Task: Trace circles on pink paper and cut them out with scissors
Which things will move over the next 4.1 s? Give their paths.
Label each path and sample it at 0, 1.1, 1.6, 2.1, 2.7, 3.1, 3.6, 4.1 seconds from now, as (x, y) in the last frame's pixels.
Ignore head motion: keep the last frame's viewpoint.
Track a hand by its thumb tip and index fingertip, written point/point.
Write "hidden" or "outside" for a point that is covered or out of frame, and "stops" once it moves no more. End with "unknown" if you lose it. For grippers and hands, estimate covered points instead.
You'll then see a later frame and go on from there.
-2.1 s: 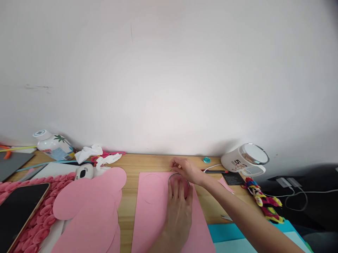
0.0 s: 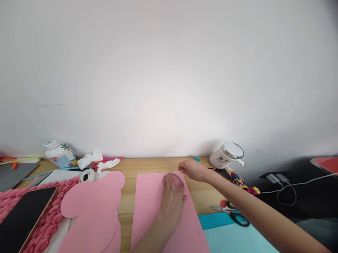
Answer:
small thin tracing stick: (180, 171) (177, 174) (182, 186) (184, 186) (181, 194) (186, 207) hidden hidden
left hand: (184, 194)/(182, 184) (181, 194)/(177, 186) (180, 192)/(177, 184) (180, 190)/(178, 184) (180, 189)/(178, 181) (181, 188)/(179, 180) (178, 198)/(180, 180) (183, 185)/(181, 178)
right hand: (184, 171)/(181, 174) (176, 175)/(176, 172) (184, 187)/(184, 186) (189, 189)/(185, 189) (184, 196)/(181, 200) (190, 209)/(185, 211) (172, 205)/(163, 198) unknown

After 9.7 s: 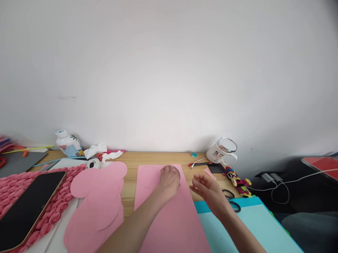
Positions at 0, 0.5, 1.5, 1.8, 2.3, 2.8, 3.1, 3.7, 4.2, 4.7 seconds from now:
round clear lid with grey rim: (171, 175) (174, 177) (178, 201) stops
small thin tracing stick: hidden (193, 206) (200, 202) (202, 201) (188, 187) (178, 185) (172, 185) (173, 182) hidden hidden
left hand: (175, 186)/(175, 178) (173, 190)/(177, 192) (179, 217)/(180, 214) (181, 216)/(182, 213) (179, 220)/(190, 206) (180, 220)/(191, 205) (179, 219)/(191, 207) (185, 216)/(191, 204) (179, 216)/(191, 203) (185, 218)/(190, 204)
right hand: (194, 179)/(194, 178) (195, 205)/(196, 204) (204, 205)/(205, 204) (207, 202)/(206, 200) (190, 186)/(188, 185) (175, 184)/(173, 186) (176, 183)/(174, 184) (175, 181)/(174, 181) (175, 185)/(172, 189) (176, 184)/(174, 187)

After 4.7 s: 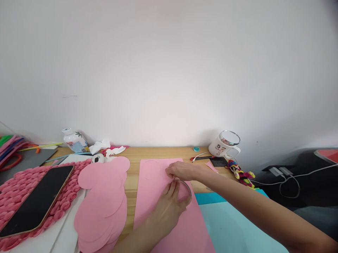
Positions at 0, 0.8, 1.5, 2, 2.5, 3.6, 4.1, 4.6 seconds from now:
small thin tracing stick: hidden (191, 185) (192, 200) (192, 200) (192, 199) hidden hidden hidden
left hand: (185, 208)/(190, 195) (175, 204)/(189, 201) (181, 202)/(189, 203) (184, 207)/(190, 202) (185, 207)/(192, 198) (180, 204)/(192, 198) (182, 205)/(193, 199) (183, 207)/(193, 201)
right hand: (177, 177)/(174, 180) (196, 184)/(192, 183) (197, 201)/(200, 202) (189, 214)/(189, 224) (193, 210)/(195, 220) (184, 216)/(176, 216) unknown

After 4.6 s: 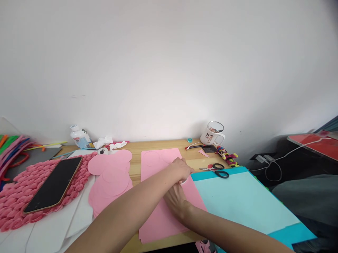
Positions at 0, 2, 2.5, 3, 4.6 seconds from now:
round clear lid with grey rim: (180, 174) (176, 175) (176, 174) (176, 173) (169, 170)
left hand: (180, 181)/(188, 178) (187, 188)/(189, 178) (186, 188)/(191, 175) (184, 188)/(188, 173) (164, 179)/(169, 182)
right hand: (170, 187)/(162, 182) (162, 167)/(166, 170) unknown

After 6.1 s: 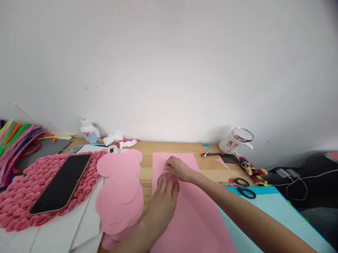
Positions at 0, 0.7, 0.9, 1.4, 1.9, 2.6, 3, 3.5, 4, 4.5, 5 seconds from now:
small thin tracing stick: (165, 169) (166, 171) (167, 171) (168, 172) (179, 179) (180, 178) (181, 184) (175, 204) (177, 197) (179, 192) hidden
left hand: (171, 199)/(177, 185) (171, 201)/(177, 183) (171, 200)/(177, 184) (168, 200)/(176, 185) (174, 192)/(178, 193) (174, 195)/(177, 193) (174, 195)/(179, 190) (173, 197)/(178, 189) (170, 196)/(179, 185) (173, 198)/(180, 186) (172, 198)/(179, 185)
right hand: (168, 168)/(167, 173) (159, 174)/(161, 179) (160, 175)/(163, 179) (171, 169)/(172, 173) (182, 177)/(182, 182) (183, 177)/(183, 179) (186, 183)/(186, 185) (181, 204)/(177, 205) (177, 205)/(173, 206) (187, 196)/(185, 200) (174, 217)/(169, 221)

